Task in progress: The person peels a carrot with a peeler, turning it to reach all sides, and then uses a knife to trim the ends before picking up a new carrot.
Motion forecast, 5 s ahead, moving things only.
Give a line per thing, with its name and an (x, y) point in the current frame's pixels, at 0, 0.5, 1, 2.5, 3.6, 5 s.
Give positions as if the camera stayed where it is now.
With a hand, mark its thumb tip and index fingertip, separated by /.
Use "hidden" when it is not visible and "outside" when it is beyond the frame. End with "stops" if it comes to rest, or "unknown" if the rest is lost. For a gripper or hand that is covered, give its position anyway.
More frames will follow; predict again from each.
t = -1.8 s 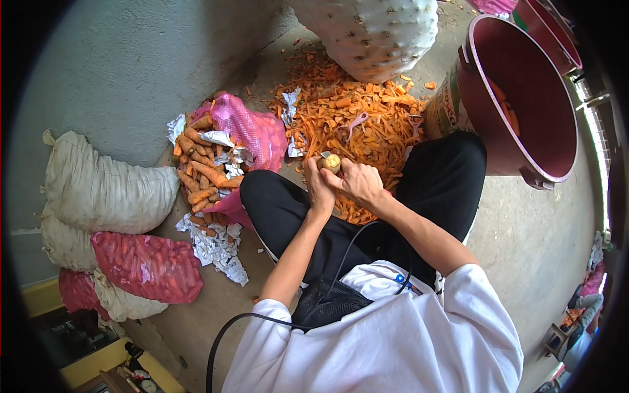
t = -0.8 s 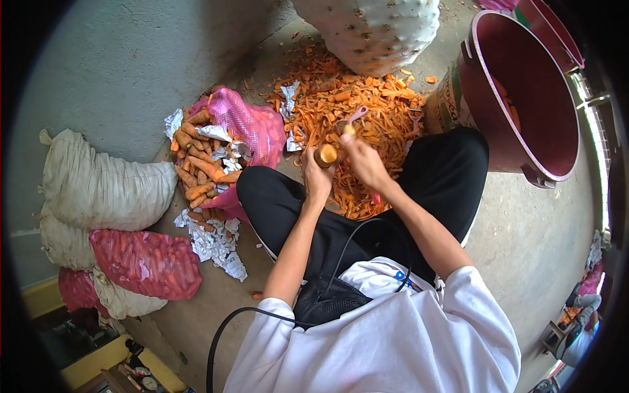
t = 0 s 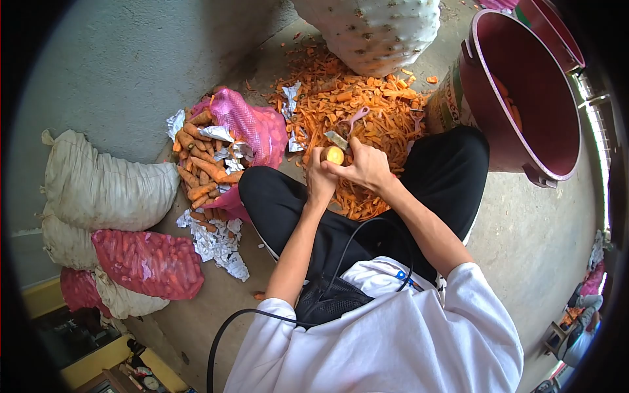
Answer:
large carrot: (332, 157) (336, 159) (332, 157) (342, 153) (318, 145) (331, 173)
pink peeler: (356, 118) (356, 118) (356, 118) (356, 118) (358, 112) (361, 164)
red-handled knife: (351, 151) (352, 154) (349, 154) (354, 150) (354, 132) hidden
left hand: (337, 160)/(326, 152) (337, 160)/(328, 154) (338, 162)/(323, 153) (340, 164)/(329, 143) (306, 141)/(322, 141) (319, 171)/(335, 176)
right hand: (325, 167)/(355, 157) (328, 168)/(359, 161) (333, 155)/(355, 162) (333, 162)/(351, 150) (349, 112)/(372, 115) (361, 133)/(366, 140)

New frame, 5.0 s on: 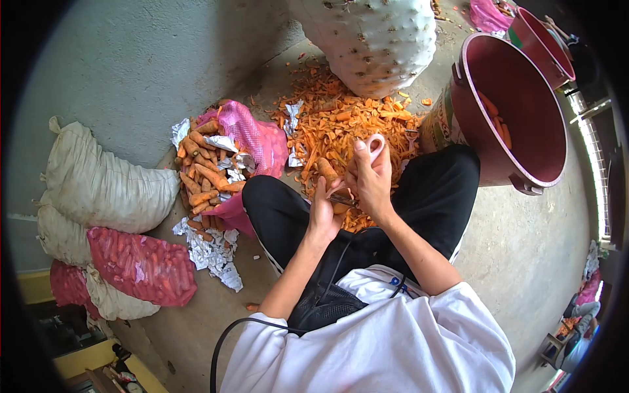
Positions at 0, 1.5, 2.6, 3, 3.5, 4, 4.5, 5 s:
large carrot: (331, 181) (332, 199) (325, 180) (326, 179) (325, 177) (325, 177) (340, 199) (322, 182)
pink peeler: (360, 167) (336, 144) (356, 161) (353, 169) (350, 166) (344, 165) (350, 128) (353, 140)
left hand: (320, 178)/(335, 183) (316, 190)/(335, 188) (314, 171)/(330, 176) (314, 174)/(323, 191) (313, 176)/(329, 186) (313, 178)/(330, 175) (322, 192)/(342, 191) (309, 170)/(327, 166)
right hand: (360, 142)/(364, 149) (336, 119)/(339, 124) (360, 129)/(360, 141) (360, 136)/(359, 148) (353, 134)/(354, 146) (346, 132)/(349, 145) (352, 102)/(352, 111) (359, 112)/(360, 122)

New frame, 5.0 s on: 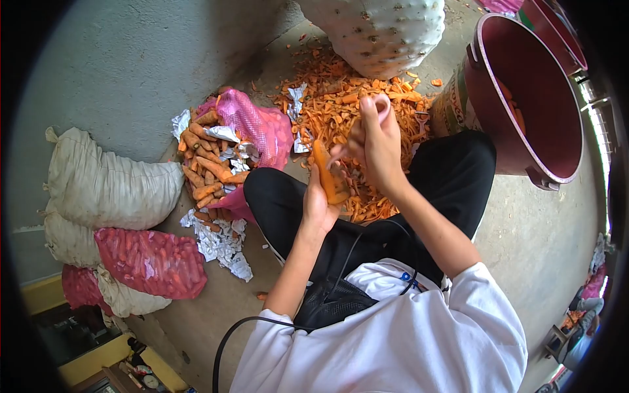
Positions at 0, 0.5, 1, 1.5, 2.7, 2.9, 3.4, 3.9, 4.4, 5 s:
large carrot: (328, 175) (321, 169) (318, 166) (343, 182) (331, 166) (321, 162) (328, 164) (320, 169) (339, 188) (318, 169)
pink peeler: (362, 135) (363, 165) (360, 159) (353, 145) (356, 162) (361, 158) (345, 156) (334, 150) (346, 104) (351, 162)
left hand: (314, 163)/(334, 158) (308, 166)/(334, 163) (308, 169)/(334, 160) (326, 177)/(344, 169) (318, 170)/(339, 170) (314, 169)/(335, 161) (319, 173)/(330, 162) (309, 171)/(319, 158) (324, 186)/(345, 183) (299, 168)/(323, 163)
right hand: (367, 101)/(369, 112) (376, 126)/(376, 140) (373, 121)/(370, 134) (354, 109)/(356, 119) (362, 126)/(363, 138) (373, 122)/(372, 133) (350, 119)/(354, 132) (337, 114)/(339, 125) (344, 84)/(346, 89) (359, 123)/(361, 135)

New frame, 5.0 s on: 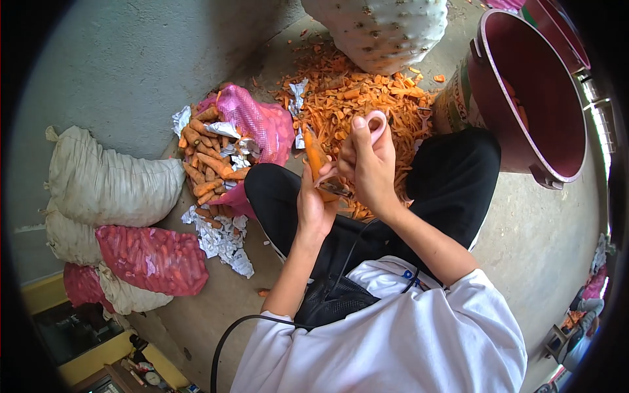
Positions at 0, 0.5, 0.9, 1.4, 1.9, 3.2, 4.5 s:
large carrot: (318, 165) (323, 162) (317, 160) (333, 170) (337, 188) (329, 159) (332, 170)
pink peeler: (352, 158) (355, 159) (356, 155) (349, 148) (364, 94) (353, 158) (376, 88)
left hand: (300, 164)/(324, 159) (314, 165)/(335, 160) (309, 168)/(332, 159) (319, 168)/(338, 162) (321, 186)/(345, 182) (322, 167)/(336, 163) (317, 166)/(338, 162)
right hand: (361, 118)/(363, 130) (362, 121)/(365, 133) (367, 117)/(367, 129) (357, 113)/(362, 123) (362, 74)/(364, 78) (357, 119)/(361, 130) (378, 63)/(380, 71)

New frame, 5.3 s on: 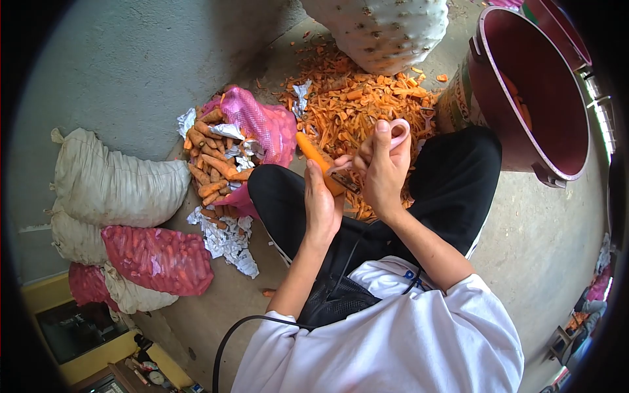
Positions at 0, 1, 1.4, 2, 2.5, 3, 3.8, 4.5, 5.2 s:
large carrot: (320, 163) (337, 165) (341, 182) (325, 165) (327, 162) (330, 159) (338, 170) (322, 166) (333, 161)
pink peeler: (367, 157) (359, 151) (356, 85) (363, 163) (357, 161) (350, 151) (368, 91) (364, 163) (367, 160)
left hand: (307, 162)/(329, 152) (322, 165)/(341, 159) (321, 180)/(347, 175) (311, 163)/(331, 155) (310, 165)/(337, 164) (317, 166)/(336, 158) (321, 163)/(346, 159) (309, 165)/(330, 159) (318, 163)/(341, 167)
right hand: (385, 122)/(384, 132) (365, 110)/(368, 121) (352, 61)/(357, 65) (377, 130)/(378, 139) (363, 125)/(368, 133) (351, 115)/(356, 123) (371, 64)/(374, 74) (377, 130)/(379, 138) (377, 124)/(380, 129)

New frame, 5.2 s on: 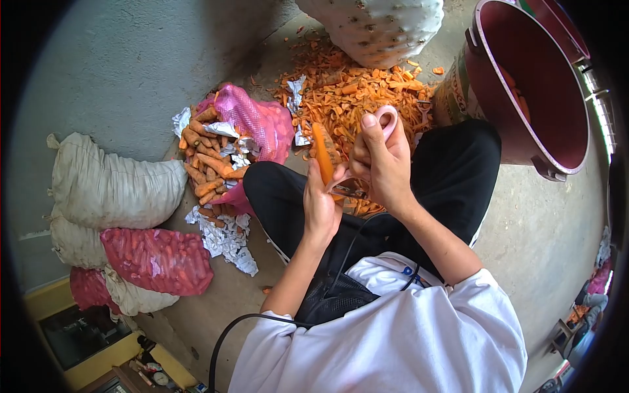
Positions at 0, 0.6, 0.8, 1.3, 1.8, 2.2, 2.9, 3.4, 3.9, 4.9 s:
large carrot: (326, 157) (314, 154) (325, 154) (330, 155) (344, 177) (344, 173) (317, 158) (319, 162) (320, 161) (336, 183)
pink peeler: (361, 156) (357, 153) (350, 148) (346, 148) (352, 143) (350, 69) (363, 152) (364, 150) (355, 150) (359, 71)
left hand: (312, 160)/(335, 163) (304, 166)/(328, 155) (315, 163)/(334, 157) (319, 163)/(335, 156) (327, 175)/(349, 172) (329, 169)/(352, 162) (300, 157)/(326, 145) (304, 159)/(330, 156) (309, 162)/(333, 150) (323, 176)/(347, 172)
right hand: (370, 118)/(373, 124) (364, 113)/(370, 123) (350, 110)/(359, 120) (345, 105)/(351, 114) (352, 99)/(357, 104) (348, 48)/(353, 54) (382, 113)/(382, 127) (381, 109)/(382, 122) (367, 105)/(371, 117) (360, 44)/(363, 51)

